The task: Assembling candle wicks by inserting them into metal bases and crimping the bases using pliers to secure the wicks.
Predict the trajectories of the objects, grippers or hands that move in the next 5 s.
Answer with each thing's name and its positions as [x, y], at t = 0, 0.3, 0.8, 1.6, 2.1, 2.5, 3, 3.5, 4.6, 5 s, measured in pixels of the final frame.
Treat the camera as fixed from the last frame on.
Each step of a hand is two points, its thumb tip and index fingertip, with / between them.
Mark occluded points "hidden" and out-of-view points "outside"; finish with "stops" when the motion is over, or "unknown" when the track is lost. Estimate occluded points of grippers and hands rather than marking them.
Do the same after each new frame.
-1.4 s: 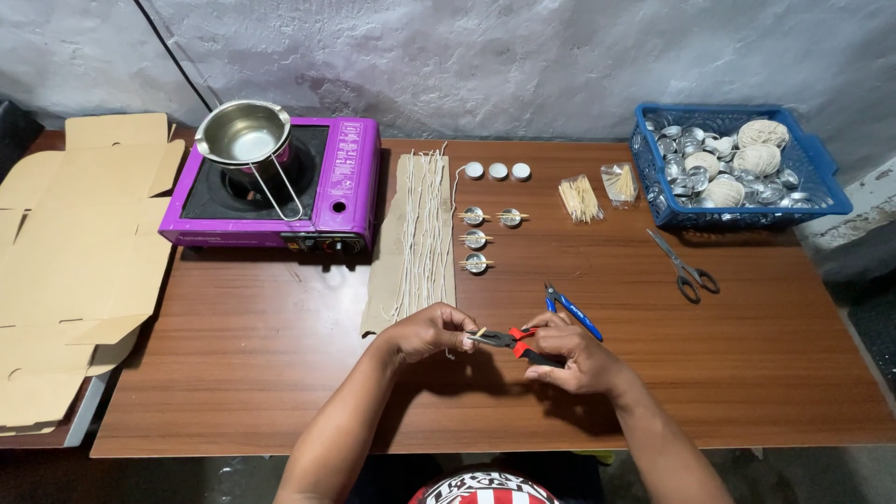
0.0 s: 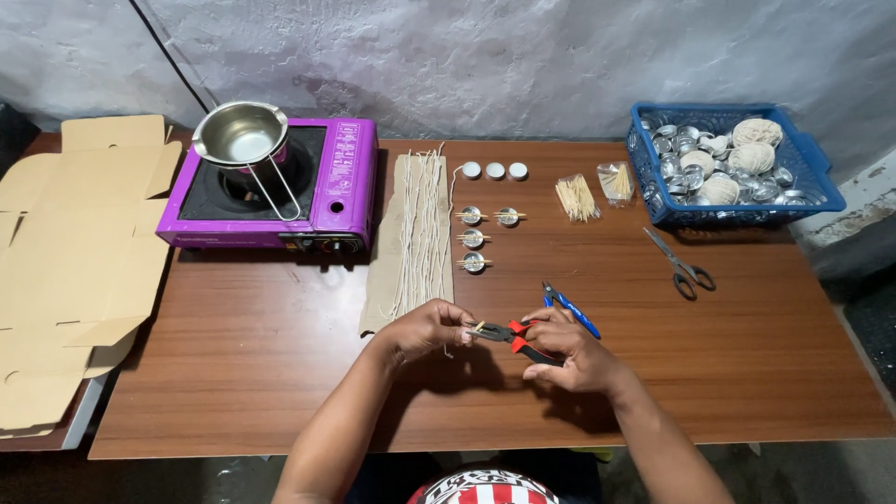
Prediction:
red and black needle-nose pliers: [512, 336] [513, 338] [507, 333] [510, 331] [603, 281] [635, 278] stops
wooden toothpick wick holder: [477, 328] [477, 326] [473, 310] [474, 302] [463, 298] [467, 308] [481, 317] [500, 311] [495, 314] [495, 317]
short white wick piece: hidden hidden [480, 331] [480, 331] [480, 331] [480, 331] [480, 331] [479, 330] [480, 309] [482, 310]
left hand: [475, 344]/[475, 341] [475, 340]/[473, 339] [472, 320]/[469, 320] [470, 312]/[469, 312] [459, 306]/[458, 302] [456, 316]/[459, 311] [476, 336]/[480, 320] [477, 336]/[471, 333] [479, 312]/[469, 303] [481, 314]/[464, 306]
right hand: [522, 376]/[533, 361] [523, 372]/[536, 368] [511, 370]/[525, 369] [514, 367]/[529, 368] [606, 308]/[610, 317] [628, 303]/[642, 309] [489, 330]/[488, 323] [508, 314]/[505, 311] [502, 318]/[497, 313] [502, 322]/[495, 316]

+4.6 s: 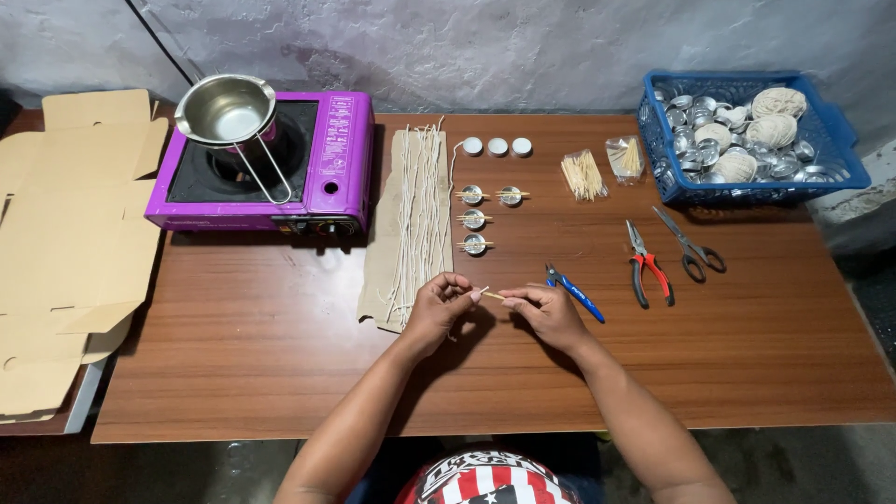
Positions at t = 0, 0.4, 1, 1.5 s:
short white wick piece: [482, 291] [484, 293] [489, 298] [490, 307]
left hand: [480, 295]/[470, 286] [482, 297]/[466, 289] [485, 303]/[462, 292] [490, 313]/[467, 297]

